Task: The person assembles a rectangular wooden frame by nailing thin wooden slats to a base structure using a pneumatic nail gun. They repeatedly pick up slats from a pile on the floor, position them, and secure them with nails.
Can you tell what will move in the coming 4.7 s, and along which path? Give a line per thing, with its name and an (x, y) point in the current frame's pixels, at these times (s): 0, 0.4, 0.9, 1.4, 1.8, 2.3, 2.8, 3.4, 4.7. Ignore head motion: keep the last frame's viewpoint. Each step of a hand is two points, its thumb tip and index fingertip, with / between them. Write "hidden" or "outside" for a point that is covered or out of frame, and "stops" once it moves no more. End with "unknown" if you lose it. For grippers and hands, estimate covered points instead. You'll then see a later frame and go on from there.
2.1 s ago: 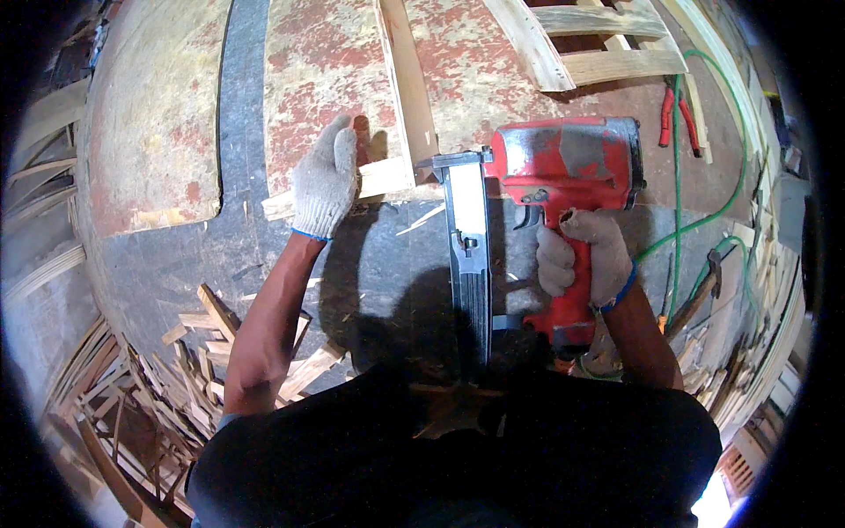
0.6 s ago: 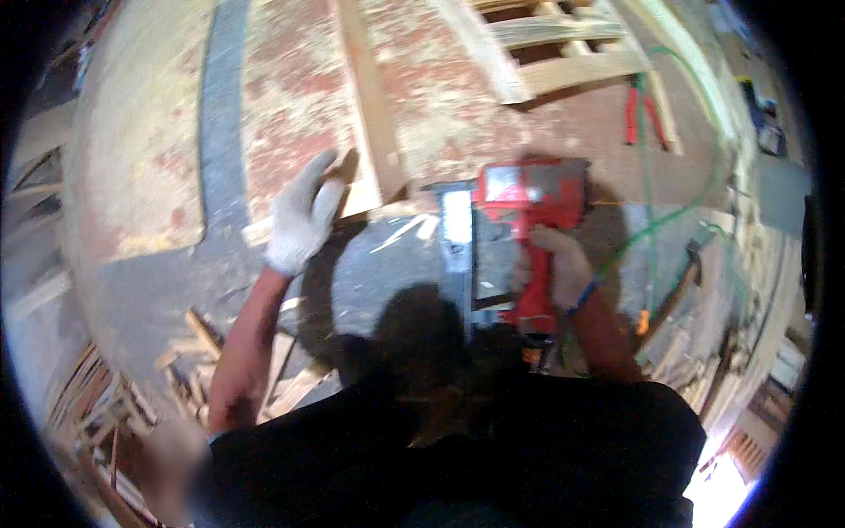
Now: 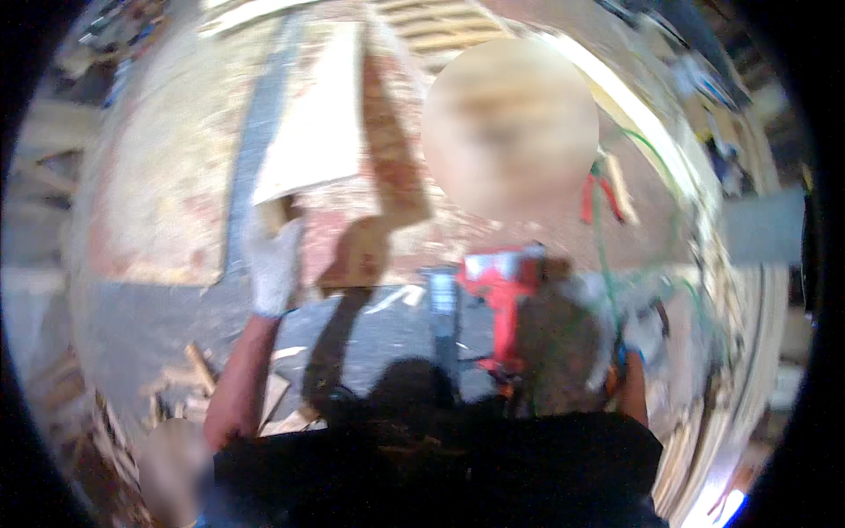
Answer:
long wooden board with a short end slat: (321, 121) (288, 89) (297, 97) (295, 111) (312, 105) (357, 101) (289, 169) (296, 182) (341, 164)
slatted rectangular wooden frame: (456, 46) (456, 46) (456, 46) (456, 46) (456, 46) (456, 46) (456, 46) (493, 68) (447, 139)
claw hammer with wooden handle: (644, 339) (641, 320) (685, 231) (671, 13) (659, 22) (601, 206) (611, 296) (618, 302) (618, 302)
left hand: (294, 218)/(283, 201) (298, 175)/(288, 165) (340, 196)/(317, 174) (360, 210)/(342, 183) (372, 204)/(355, 181) (369, 204)/(354, 181) (262, 297)/(244, 278) (272, 337)/(273, 307) (371, 292)/(352, 272)
right hand: (631, 310)/(650, 308) (615, 345)/(636, 332) (662, 286)/(669, 277) (577, 175)/(581, 144) (561, 227)/(566, 185) (592, 293)/(600, 296) (601, 325)/(608, 323) (527, 160)/(505, 167) (442, 244)/(426, 250)

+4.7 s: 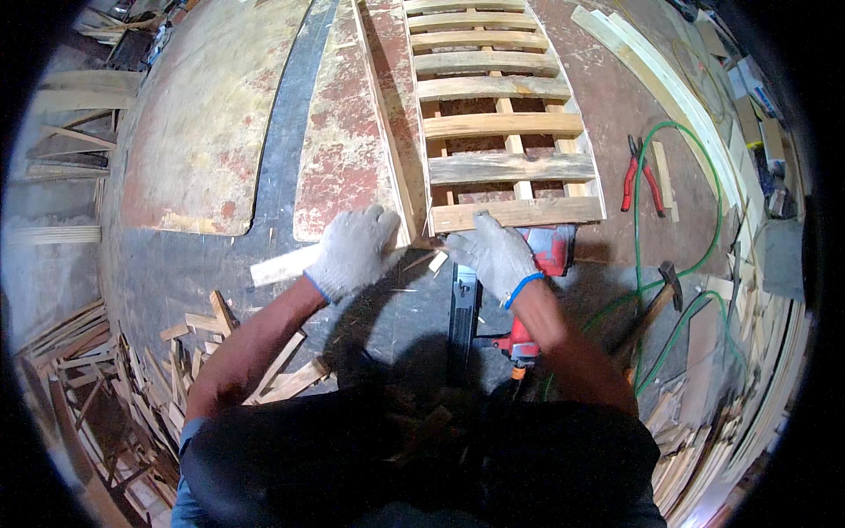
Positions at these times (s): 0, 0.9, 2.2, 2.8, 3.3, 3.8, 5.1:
long wooden board with a short end slat: (383, 119) (408, 100) (264, 206) stops
slatted rectangular wooden frame: (494, 103) (488, 89) (579, 161) (534, 181) outside outside outside
left hand: (402, 251)/(385, 229) (419, 242)/(406, 224) (503, 130)/(507, 137) (456, 215)/(457, 202) outside (234, 50)/(281, 40) outside
right hand: (483, 213)/(466, 218) (480, 214)/(463, 218) (631, 357)/(626, 346) (642, 286)/(630, 283) (684, 106)/(661, 107) (669, 173)/(650, 173) unknown

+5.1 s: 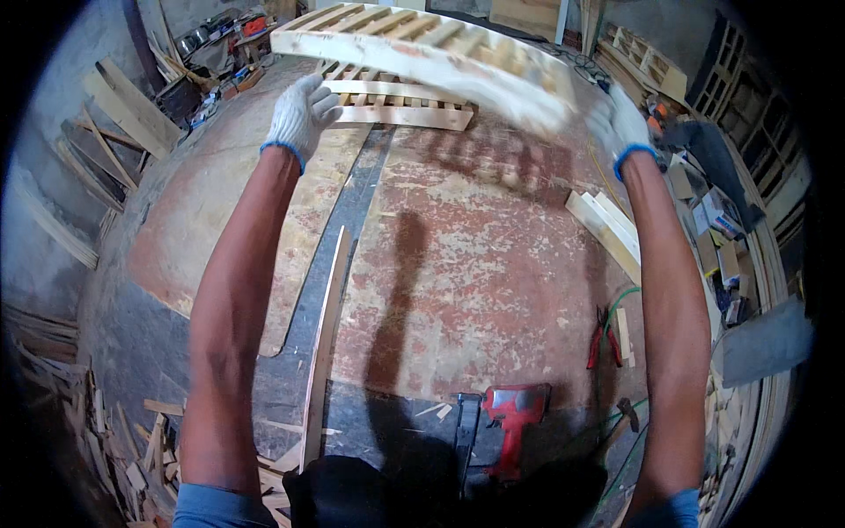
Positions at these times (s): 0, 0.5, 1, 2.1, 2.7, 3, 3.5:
red pneumatic nail gun: (510, 420) (510, 420) (510, 420) (510, 420) (505, 408) (494, 414) (492, 423)
long wooden board with a short end slat: (323, 350) (322, 348) (334, 332) (375, 363) stops
slatted rectangular wooden frame: (429, 50) (412, 89) stops
short pale wooden slat: hidden hidden hidden (269, 459) (271, 458) (279, 452) (307, 403)
left hand: (311, 92)/(322, 95) (321, 385)/(309, 367) (318, 392)/(311, 383) (282, 449)/(272, 432) (275, 468)/(261, 451) (289, 460)/(271, 436) (296, 359)/(317, 357)
right hand: (598, 102)/(584, 112) (496, 399)/(495, 401) outside (515, 425)/(502, 426) (524, 415)/(526, 425) (512, 418)/(515, 422) (499, 434)/(499, 438)

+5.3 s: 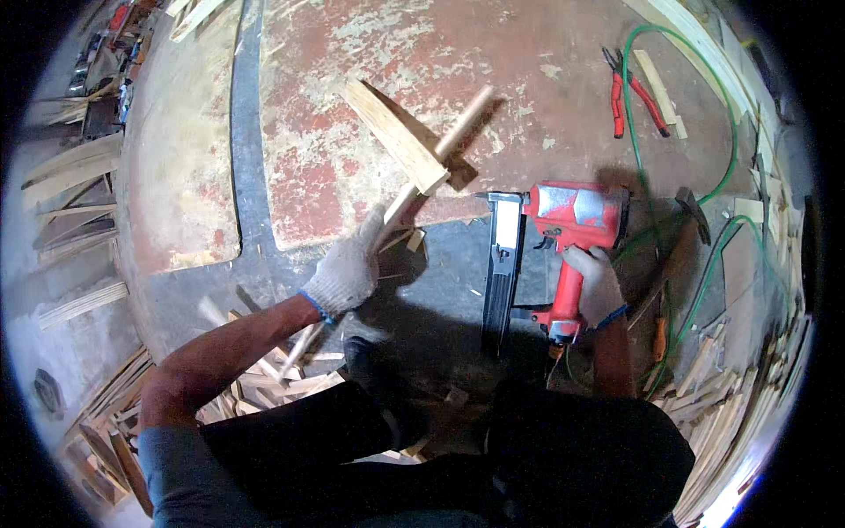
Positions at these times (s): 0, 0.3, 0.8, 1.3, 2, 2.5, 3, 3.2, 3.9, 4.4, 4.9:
red pneumatic nail gun: (565, 242) (563, 241) (559, 238) (559, 243) (592, 228) (592, 223) (590, 223) (588, 225) stops
long wooden board with a short end slat: (396, 214) (409, 239) (438, 213) stops
short pale wooden slat: (393, 135) (393, 135) (391, 129) (396, 138) (441, 89) (448, 88) stops
left hand: (375, 250)/(383, 200) (376, 265)/(372, 234) (424, 149)/(391, 154) (420, 154)/(408, 155) (440, 80)/(447, 79) (451, 80)/(455, 79) (457, 78)/(460, 78) (457, 79)/(462, 81) (462, 72)/(463, 73) (455, 74)/(457, 74) (457, 78)/(460, 78)
right hand: (573, 253)/(568, 255) (573, 247)/(567, 249) (563, 251)/(564, 244) (557, 258)/(555, 259) (597, 246)/(588, 273) (593, 236)/(585, 262) (590, 235)/(580, 261) (584, 240)/(576, 258) stops

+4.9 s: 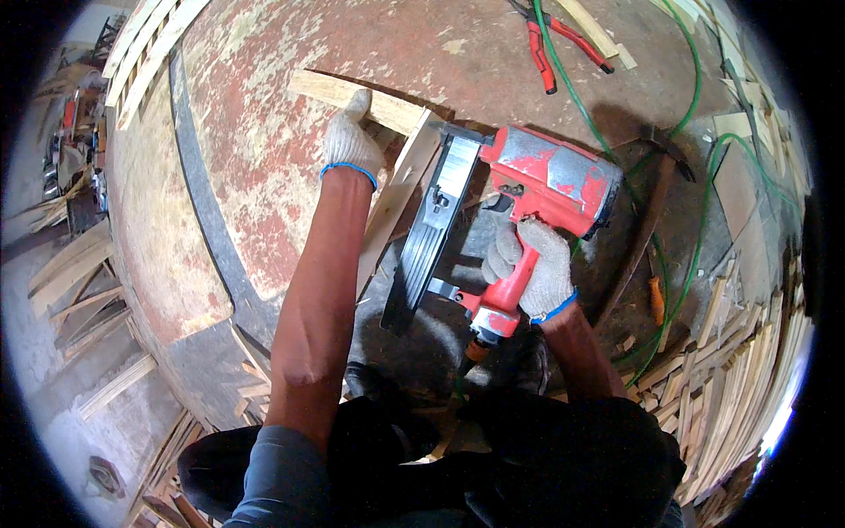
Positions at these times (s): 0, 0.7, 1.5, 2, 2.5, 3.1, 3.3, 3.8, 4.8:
red pneumatic nail gun: (526, 207) (512, 217) (509, 221) (503, 226) (505, 226) (543, 228) (538, 226) (533, 219) (530, 220)
long wooden board with a short end slat: (379, 227) (379, 227) (379, 227) (379, 227) (379, 227) (379, 227) (345, 271) (321, 230) (344, 235)
short pale wooden slat: (358, 100) (351, 101) (351, 103) (350, 104) (350, 104) (351, 105) (340, 107) (292, 56) (292, 55)
left hand: (361, 92)/(367, 90) (340, 92)/(351, 92) (337, 96)/(347, 95) (337, 95)/(349, 95) (337, 94)/(351, 96) (354, 196)/(357, 188) (356, 288)/(342, 273) (306, 213)/(296, 213) unknown
right hand: (526, 223)/(520, 249) (514, 231)/(505, 252) (516, 227)/(504, 251) (513, 233)/(503, 266) (508, 234)/(502, 267) (557, 231)/(544, 253) (539, 225)/(517, 227) (533, 230)/(525, 228) (535, 256)/(528, 238)

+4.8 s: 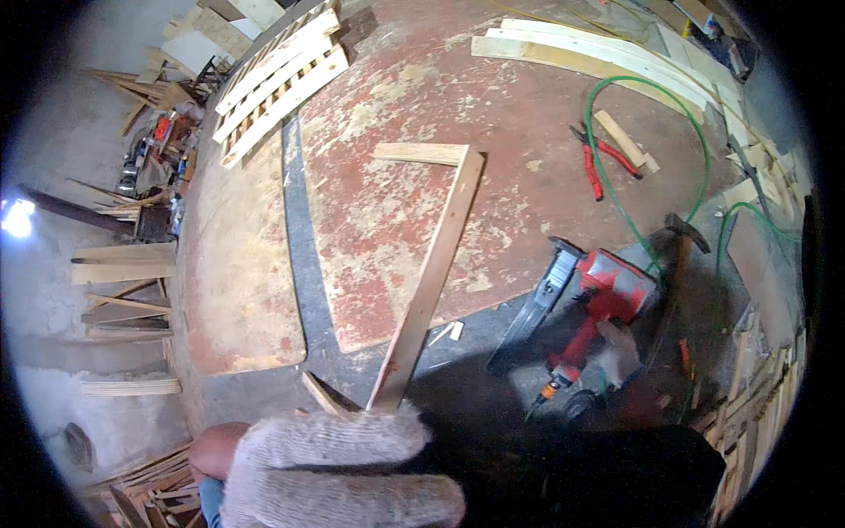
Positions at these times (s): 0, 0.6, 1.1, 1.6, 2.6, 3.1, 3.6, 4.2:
red pneumatic nail gun: (593, 304) (602, 306) (604, 307) (604, 306) (604, 305) (611, 299) (552, 223) hidden
lit cigarette: hidden hidden (430, 281) (460, 332) hidden hidden hidden hidden
left hand: outside outside (422, 296)/(431, 276) (455, 340)/(456, 334) (439, 517)/(456, 507) (374, 357)/(374, 352) (437, 478)/(442, 476) (500, 492)/(506, 490)
right hand: (595, 332)/(590, 319) (614, 324)/(605, 319) (607, 328)/(604, 319) (601, 337)/(602, 332) (609, 327)/(604, 318) (606, 316)/(605, 316) (483, 281)/(488, 276) (431, 493)/(432, 485)

